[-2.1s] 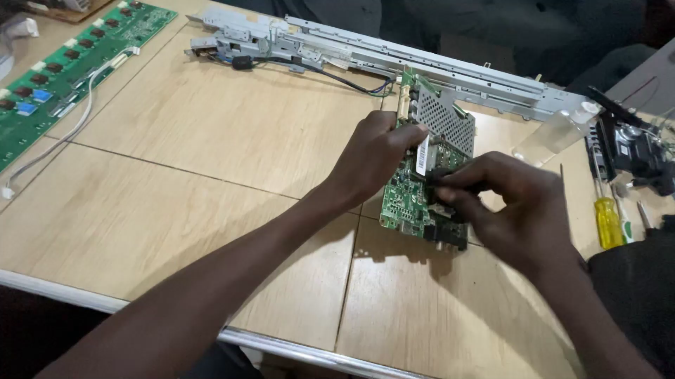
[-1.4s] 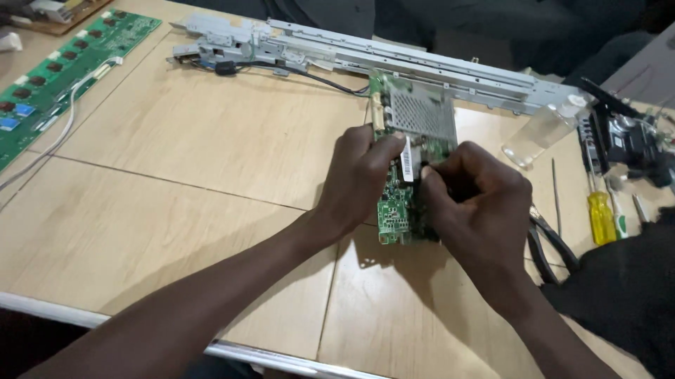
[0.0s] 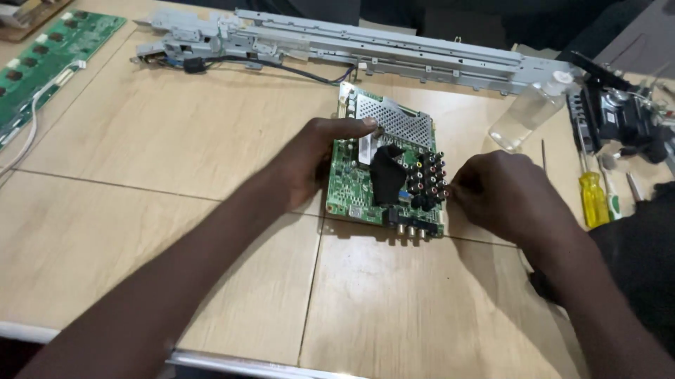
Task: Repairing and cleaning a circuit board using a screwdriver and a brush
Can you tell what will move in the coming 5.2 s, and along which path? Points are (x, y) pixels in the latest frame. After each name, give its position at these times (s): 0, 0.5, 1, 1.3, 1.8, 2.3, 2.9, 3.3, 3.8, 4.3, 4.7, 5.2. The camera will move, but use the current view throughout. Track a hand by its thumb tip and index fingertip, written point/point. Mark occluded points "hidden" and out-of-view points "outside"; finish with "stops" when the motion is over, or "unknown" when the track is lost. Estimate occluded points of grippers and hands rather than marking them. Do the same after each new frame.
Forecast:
green circuit board with perforated metal shield: (388, 164) (381, 162) (378, 164) (378, 165) (378, 165) (379, 170) (378, 179) (377, 181) (385, 179) (385, 179) (380, 188) (383, 186)
small black cloth: (387, 175) (383, 172) (382, 174) (381, 174) (383, 179) (383, 176) (384, 183) (383, 190) (386, 179) (386, 184) (381, 193) (380, 193)
long metal needle with looped end: hidden (458, 161) (466, 136) (464, 139) (449, 141) (439, 149) (456, 145) (444, 144) (463, 144) (452, 146) (448, 151) (446, 145)
left hand: (374, 129)/(389, 131) (372, 161)/(369, 130) (370, 167)/(372, 138) (370, 164)/(369, 142) (379, 164)/(366, 132) (380, 161)/(376, 146) (376, 166)/(371, 159) (375, 167)/(365, 164) (382, 166)/(370, 143) (378, 165)/(364, 138) (378, 170)/(354, 165) (377, 171)/(359, 134)
right hand: (455, 193)/(458, 194) (460, 183)/(465, 129) (429, 156)/(444, 138) (425, 158)/(440, 140) (403, 158)/(412, 154) (411, 159)/(407, 161) (412, 161)/(424, 155) (398, 172)/(410, 168) (417, 161)/(428, 154) (407, 176)/(413, 164) (411, 176)/(408, 168) (400, 173)/(409, 166)

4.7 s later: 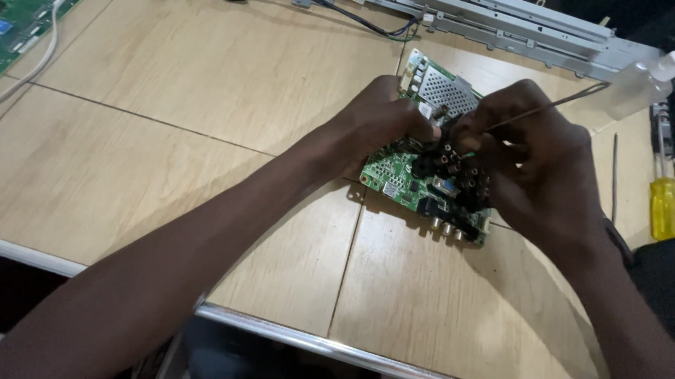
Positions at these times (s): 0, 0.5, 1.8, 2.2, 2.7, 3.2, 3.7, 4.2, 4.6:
long metal needle with looped end: (530, 113) (532, 104) (548, 108) (521, 126) (532, 114) (543, 113) (540, 121) (521, 123) (532, 123)
left hand: (435, 127)/(407, 118) (436, 128)/(408, 88) (432, 132)/(403, 122) (432, 132)/(405, 129) (431, 131)/(408, 111) (430, 133)/(397, 114) (431, 125)/(398, 122) (431, 129)/(409, 141) (429, 125)/(408, 136)
right hand: (473, 139)/(476, 127) (464, 132)/(479, 126) (483, 136)/(505, 127) (463, 152)/(472, 147) (482, 150)/(477, 131) (482, 125)/(493, 128) (484, 130)/(493, 130) (485, 159)/(472, 136) (473, 144)/(479, 139)

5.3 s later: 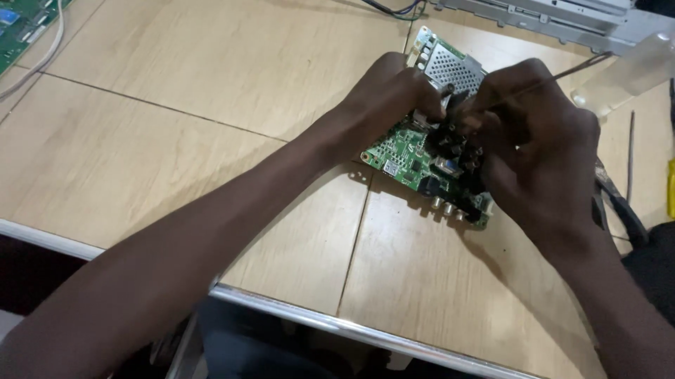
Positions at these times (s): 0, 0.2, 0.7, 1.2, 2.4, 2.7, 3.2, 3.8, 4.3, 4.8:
green circuit board with perforated metal shield: (435, 128) (436, 127) (437, 129) (443, 128) (449, 132) (449, 137) (451, 144) (452, 143) (455, 147) (523, 181)
small black cloth: (443, 132) (441, 131) (438, 131) (434, 134) (427, 141) (428, 145) (426, 148) (428, 146) (432, 157) (432, 157)
long metal needle with looped end: (529, 87) (511, 102) (533, 90) (535, 97) (552, 90) (557, 90) (547, 91) (560, 85) (581, 79) (555, 87)
left hand: (439, 100)/(412, 111) (440, 102)/(406, 102) (436, 105)/(415, 106) (443, 112)/(409, 104) (446, 113)/(419, 112) (447, 114)/(445, 125) (442, 120)/(413, 116) (447, 122)/(450, 126) (457, 103)/(419, 94) (442, 145)/(448, 105)
right hand: (483, 118)/(483, 106) (496, 150)/(472, 118) (464, 119)/(471, 124) (491, 125)/(486, 118) (483, 114)/(502, 108) (491, 110)/(506, 111) (481, 119)/(494, 114) (488, 119)/(508, 107) (516, 101)/(534, 87) (503, 107)/(515, 101)

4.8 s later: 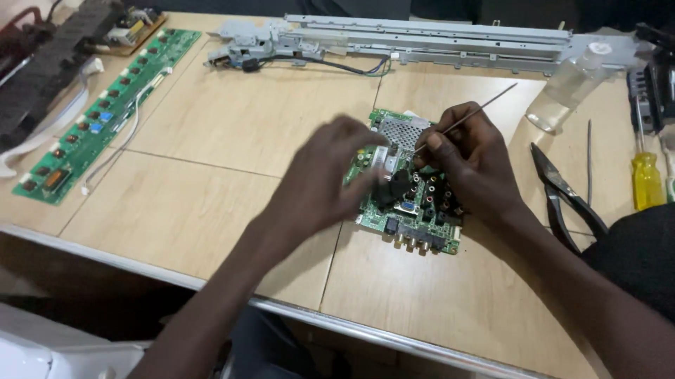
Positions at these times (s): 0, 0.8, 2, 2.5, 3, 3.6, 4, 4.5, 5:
small black cloth: (392, 187) (375, 160) (326, 206) (311, 217) (346, 201) (348, 198) (364, 225) (375, 222) (363, 228)
long metal needle with looped end: (464, 119) (453, 124) (450, 124) (447, 125) (448, 129) (447, 130) (442, 132) (440, 136) (411, 174)
left hand: (384, 172)/(388, 142) (343, 176)/(360, 146) (326, 206)/(331, 206) (304, 227)/(315, 221) (325, 223)/(337, 209) (347, 213)/(333, 225) (356, 243)/(360, 234) (358, 245)/(380, 245) (367, 245)/(359, 239)
right hand: (429, 138)/(439, 132) (418, 146)/(428, 139) (415, 147)/(425, 142) (410, 148)/(420, 143) (411, 150)/(421, 145) (410, 153)/(421, 148) (411, 154)/(420, 149) (415, 154)/(427, 140) (389, 218)/(385, 205)

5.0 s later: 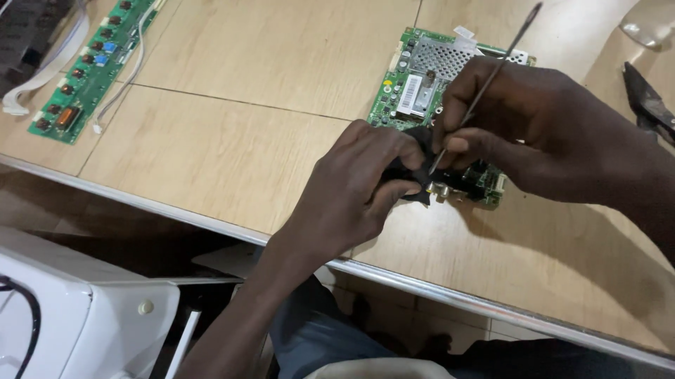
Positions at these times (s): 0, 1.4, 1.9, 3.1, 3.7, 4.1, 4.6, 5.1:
small black cloth: (415, 160) (415, 178) stops
long metal needle with looped end: (486, 86) (486, 104) (467, 121) (486, 108) (502, 95) (484, 117) (500, 98) (480, 115)
left hand: (421, 179)/(410, 172) (438, 192)/(432, 167) (419, 186)/(429, 166) (416, 186)/(424, 165) (417, 185)/(425, 167) (423, 182)/(423, 167) (419, 182)/(427, 163) (424, 179)/(429, 163)
right hand: (452, 145)/(445, 130) (448, 148)/(452, 141) (441, 168)/(446, 157) (440, 163)/(453, 142) (442, 150)/(458, 140) (443, 170)/(447, 155) (446, 155)/(453, 143) (437, 159)/(442, 147)

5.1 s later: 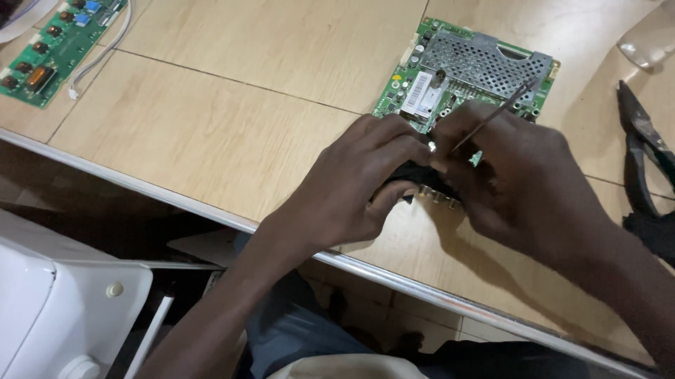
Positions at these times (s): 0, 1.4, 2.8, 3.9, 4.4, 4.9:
green circuit board with perforated metal shield: (461, 111) (461, 111) (461, 111) (439, 102) (483, 116) (477, 118)
small black cloth: (413, 175) (401, 176) (411, 163) (338, 158) (437, 145) (420, 134)
long metal needle with looped end: (485, 121) (473, 127) (572, 71) (456, 136) (509, 127) (511, 128)
left hand: (422, 181)/(428, 165) (414, 191)/(415, 161) (388, 175)/(418, 167) (329, 153)/(327, 143) (475, 169)/(468, 129) (474, 137)/(468, 120)
right hand: (437, 162)/(444, 150) (440, 174)/(435, 157) (507, 99)/(532, 74) (462, 178)/(459, 142) (501, 144)/(503, 110) (501, 145)/(502, 115)

